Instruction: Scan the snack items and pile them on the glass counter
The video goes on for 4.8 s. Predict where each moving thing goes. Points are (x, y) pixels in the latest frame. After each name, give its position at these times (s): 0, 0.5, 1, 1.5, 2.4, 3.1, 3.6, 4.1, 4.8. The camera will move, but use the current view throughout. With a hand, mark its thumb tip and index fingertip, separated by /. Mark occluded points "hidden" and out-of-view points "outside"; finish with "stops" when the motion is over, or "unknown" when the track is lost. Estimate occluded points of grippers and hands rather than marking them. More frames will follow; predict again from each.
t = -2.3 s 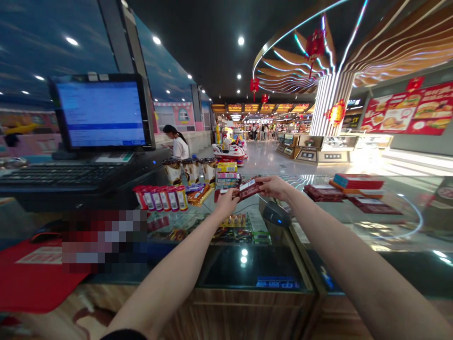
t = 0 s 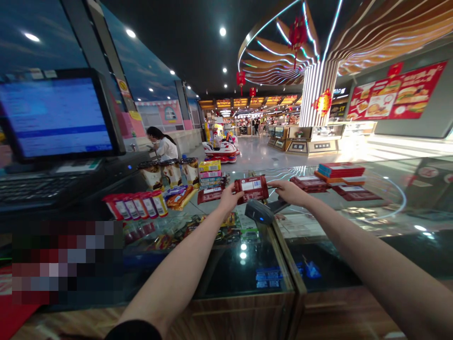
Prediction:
dark red snack packet: (251, 189) (250, 187) (248, 189) (245, 189) (231, 183) (232, 183) (238, 179) (259, 173) (293, 166)
dark gray barcode scanner: (260, 212) (260, 212) (260, 210) (258, 207) (258, 196) (258, 205) stops
left hand: (243, 194)/(244, 186) (243, 193)/(243, 185) (240, 194)/(240, 186) (238, 193)/(238, 185) (225, 189)/(223, 182) (226, 188)/(224, 181) (233, 185)/(230, 178) (250, 178)/(243, 171) (282, 175)/(283, 167)
right hand: (277, 191)/(264, 185) (273, 193)/(264, 193) (274, 214)/(263, 198) (274, 213)/(263, 200) (272, 205)/(264, 193) (273, 213)/(263, 199) (277, 197)/(266, 186) (276, 184)/(270, 176) (308, 170)/(302, 169)

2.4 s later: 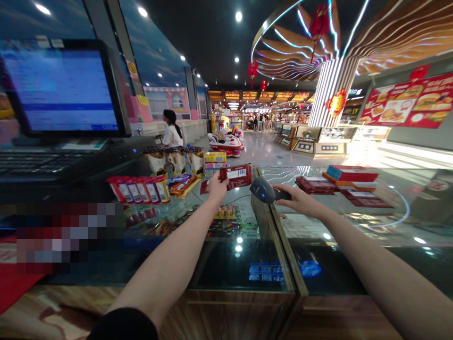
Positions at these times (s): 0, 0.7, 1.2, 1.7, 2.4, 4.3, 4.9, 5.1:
dark red snack packet: (236, 176) (237, 175) (244, 172) (266, 167) (302, 164) (323, 175) (314, 178) (314, 178)
dark gray barcode scanner: (264, 192) (263, 201) (268, 201) stops
left hand: (229, 181)/(227, 175) (230, 180)/(228, 173) (237, 178)/(234, 171) (256, 173)/(249, 164) (290, 173)/(291, 164) (311, 180)/(308, 177) (285, 173)/(283, 165) (265, 174)/(266, 166)
right hand: (276, 202)/(269, 189) (276, 210)/(267, 195) (282, 194)/(272, 182) (283, 181)/(277, 172) (317, 170)/(310, 168) (337, 176)/(329, 173) (320, 173)/(313, 170) (307, 174)/(301, 172)

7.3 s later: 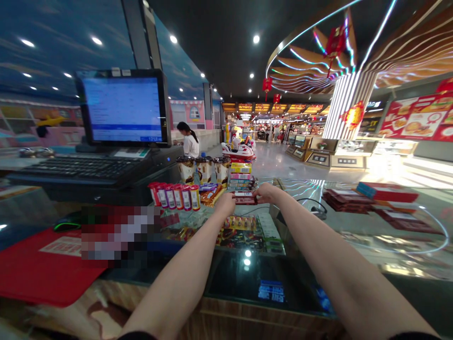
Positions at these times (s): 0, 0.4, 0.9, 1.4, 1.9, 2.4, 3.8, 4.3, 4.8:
dark red snack packet: (245, 197) (250, 193) (263, 185) (282, 186) (284, 189) (279, 188) (263, 184) stops
dark gray barcode scanner: (316, 214) (316, 214) (316, 214) (316, 214) (316, 214) (303, 213) (294, 201) (293, 201) (291, 211)
left hand: (234, 200)/(238, 199) (238, 198)/(242, 189) (250, 191)/(246, 181) (270, 191)/(267, 179) (273, 194)/(269, 182) (270, 194)/(265, 182) (254, 191)/(249, 180) stops

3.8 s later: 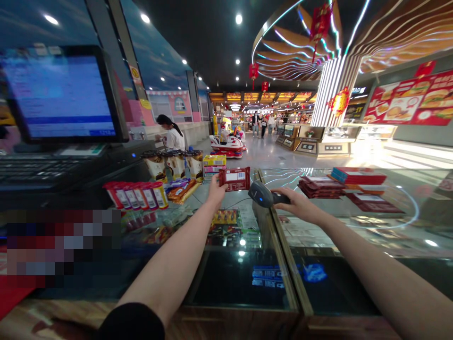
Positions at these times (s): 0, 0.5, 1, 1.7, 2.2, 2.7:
dark red snack packet: (235, 178) (234, 179) (234, 178) (239, 176) (244, 173) (272, 166)
dark gray barcode scanner: (263, 195) (263, 194) (262, 205) stops
left hand: (228, 186)/(223, 175) (228, 186)/(223, 175) (228, 185)/(222, 174) (235, 184)/(228, 174) (240, 180)/(231, 173) (265, 173)/(261, 163)
right hand: (275, 206)/(269, 193) (275, 205)/(270, 194) (275, 214)/(267, 200) (265, 189)/(261, 179) (262, 180)/(254, 176) (289, 176)/(282, 169)

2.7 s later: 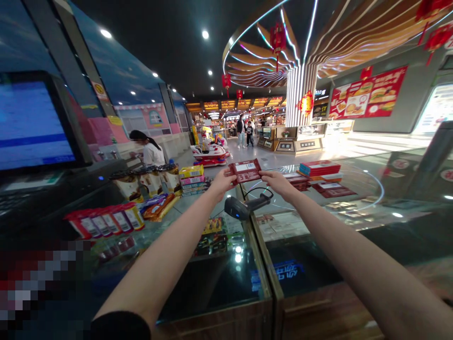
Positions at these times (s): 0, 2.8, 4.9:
dark red snack packet: (246, 171) (293, 171) (330, 167)
stack of dark red snack packets: (297, 183) (293, 182) (332, 178)
left hand: (239, 179)/(235, 170) (289, 176)/(285, 177) unknown

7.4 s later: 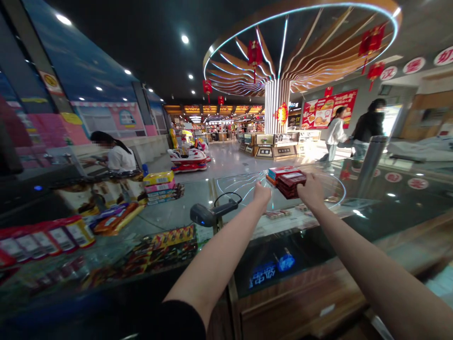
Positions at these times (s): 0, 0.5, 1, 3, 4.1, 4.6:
stack of dark red snack packets: (291, 186) (300, 189) stops
yellow snack box: (159, 177) (159, 177) (159, 177) (159, 177) (169, 184) (190, 179)
left hand: (273, 189)/(264, 179) (232, 184)/(225, 176) (199, 189)/(196, 182) (157, 211)/(154, 201) (157, 201)/(158, 183) (174, 199)/(181, 179)
right hand: (300, 184)/(302, 172) (263, 187)/(260, 178) (230, 192)/(227, 184) (184, 205)/(176, 194) (175, 192)/(169, 184) (198, 187)/(190, 179)

